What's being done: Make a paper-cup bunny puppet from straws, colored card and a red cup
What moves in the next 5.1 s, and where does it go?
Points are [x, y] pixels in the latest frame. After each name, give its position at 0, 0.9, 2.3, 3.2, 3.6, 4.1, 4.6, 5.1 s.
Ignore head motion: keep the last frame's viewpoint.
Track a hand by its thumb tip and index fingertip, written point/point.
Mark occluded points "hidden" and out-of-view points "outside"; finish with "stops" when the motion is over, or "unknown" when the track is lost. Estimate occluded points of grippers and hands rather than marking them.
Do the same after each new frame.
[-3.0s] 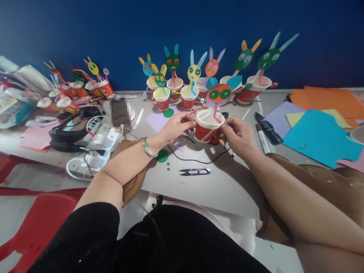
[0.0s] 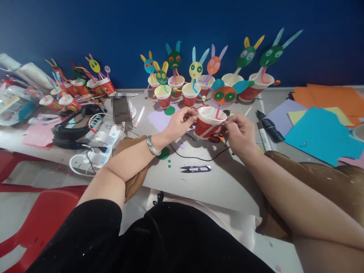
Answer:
red paper-cup puppet with orange face and blue ears: [210, 121] [207, 121] [206, 115] [208, 115] [207, 114] [208, 116] [211, 115] [209, 113]
left hand: [197, 116]/[195, 116] [209, 123]/[207, 110] [204, 118]/[198, 100] [206, 118]/[197, 100] [208, 118]/[195, 97] [215, 128]/[209, 108] [220, 133]/[214, 125] [217, 129]/[213, 122]
right hand: [219, 118]/[227, 126] [219, 118]/[224, 124] [196, 135]/[196, 144] [198, 135]/[196, 145] [197, 136]/[196, 146] [200, 136]/[197, 146] [199, 137]/[199, 148] [197, 138]/[197, 148]

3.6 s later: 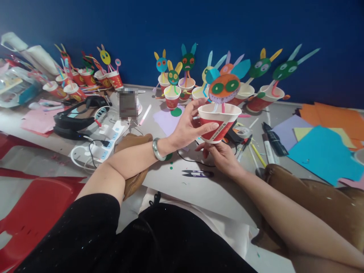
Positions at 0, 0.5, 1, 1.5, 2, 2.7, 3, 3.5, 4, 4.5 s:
red paper-cup puppet with orange face and blue ears: [218, 120] [219, 122] [222, 122] [221, 119] [220, 118] [222, 120] [222, 120] [222, 118] [221, 119] [227, 129]
left hand: [220, 125]/[208, 102] [227, 136]/[220, 114] [232, 141]/[223, 132] [229, 137]/[222, 129] [229, 137]/[223, 126] [232, 139]/[224, 125] [232, 140]/[225, 125] [232, 138]/[226, 128] [232, 136]/[225, 126] [234, 152]/[230, 133]
right hand: [205, 141]/[201, 151] [208, 142]/[202, 151] [207, 143]/[204, 153] [205, 143]/[202, 152] [202, 144]/[201, 152] [202, 143]/[205, 154] [202, 143]/[205, 154] [201, 144]/[201, 153] [211, 152]/[223, 155] [247, 132]/[249, 130]

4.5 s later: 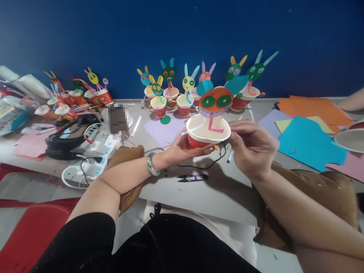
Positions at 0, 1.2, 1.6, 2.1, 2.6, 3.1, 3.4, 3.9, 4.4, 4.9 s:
red paper-cup puppet with orange face and blue ears: [208, 132] [212, 139] [214, 142] [214, 145] [212, 138] [205, 130] [205, 131] [204, 130] [202, 131] [200, 134]
left hand: [216, 154]/[213, 135] [216, 158]/[213, 135] [218, 162]/[217, 143] [218, 166]/[216, 154] [219, 158]/[215, 146] [213, 148]/[213, 135] [213, 151]/[213, 136] [212, 150]/[213, 136] [214, 152]/[210, 144] [214, 152]/[208, 142]
right hand: [224, 134]/[225, 132] [218, 134]/[223, 121] [214, 135]/[219, 125] [211, 138]/[213, 132] [241, 121]/[222, 121] [220, 130]/[222, 131] [222, 132]/[226, 132] [225, 129]/[227, 130] [217, 132]/[219, 128] [210, 134]/[212, 134]

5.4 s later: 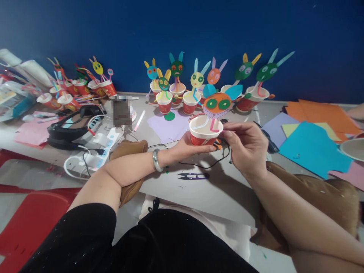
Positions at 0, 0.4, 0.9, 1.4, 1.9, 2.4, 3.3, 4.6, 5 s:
red paper-cup puppet with orange face and blue ears: [205, 130] [210, 136] [213, 145] [215, 144] [214, 136] [208, 128] [205, 123] [203, 118] [165, 81]
left hand: [221, 149]/[215, 138] [221, 154]/[215, 137] [221, 164]/[217, 147] [224, 161]/[218, 143] [223, 147]/[221, 130] [218, 134]/[214, 118] [208, 127]/[209, 109] [209, 121]/[205, 103] [165, 82]/[154, 57]
right hand: [225, 130]/[225, 128] [224, 130]/[224, 124] [212, 136]/[216, 130] [214, 132]/[217, 131] [231, 122]/[222, 122] [220, 131]/[221, 125] [198, 142]/[199, 146] [198, 141]/[199, 146] [206, 137]/[207, 142]

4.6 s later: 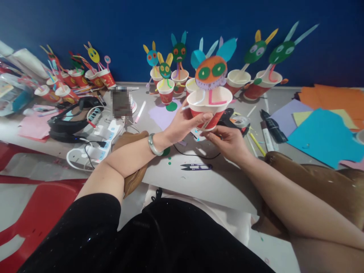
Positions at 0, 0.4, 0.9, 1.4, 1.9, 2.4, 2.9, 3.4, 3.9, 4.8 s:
red paper-cup puppet with orange face and blue ears: [209, 106] [167, 66] [182, 92] [187, 93] [195, 90] [193, 93] [195, 100] [198, 104] [201, 110] [203, 112]
dark purple thread snips: [197, 167] [197, 167] [197, 167] [197, 167] [197, 167] [197, 169] [201, 147] [208, 134] [210, 133] hidden
left hand: [215, 108]/[211, 90] [167, 67]/[154, 37] [187, 95]/[181, 85] [193, 95]/[187, 87] [197, 91]/[191, 79] [195, 94]/[192, 82] [197, 91]/[199, 98] [201, 96]/[202, 95] [206, 102]/[205, 107] [207, 103]/[205, 108]
right hand: [202, 132]/[203, 137] [211, 127]/[212, 132] [200, 145]/[200, 149] [201, 147]/[200, 150] [199, 166]/[198, 165] [206, 171]/[202, 169] [205, 157]/[207, 155] [208, 140]/[208, 144] [205, 131]/[209, 145] [203, 130]/[207, 143]

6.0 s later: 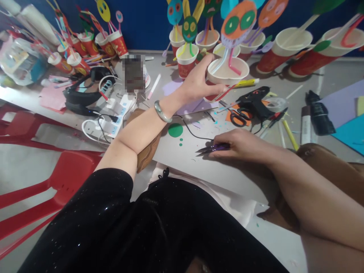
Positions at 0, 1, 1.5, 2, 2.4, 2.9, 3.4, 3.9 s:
red paper-cup puppet with orange face and blue ears: hidden [205, 80] [201, 81] [197, 82] stops
black hot glue gun: [255, 102] [255, 102] [255, 102] [255, 102] [255, 102] [266, 99] [280, 94] [280, 87]
right hand: [207, 155]/[215, 152] [212, 156]/[212, 152] [212, 157]/[211, 153] [213, 159]/[209, 154] [230, 126]/[236, 127] [263, 107]/[274, 104] [273, 99]/[284, 92] [249, 105]/[243, 103]

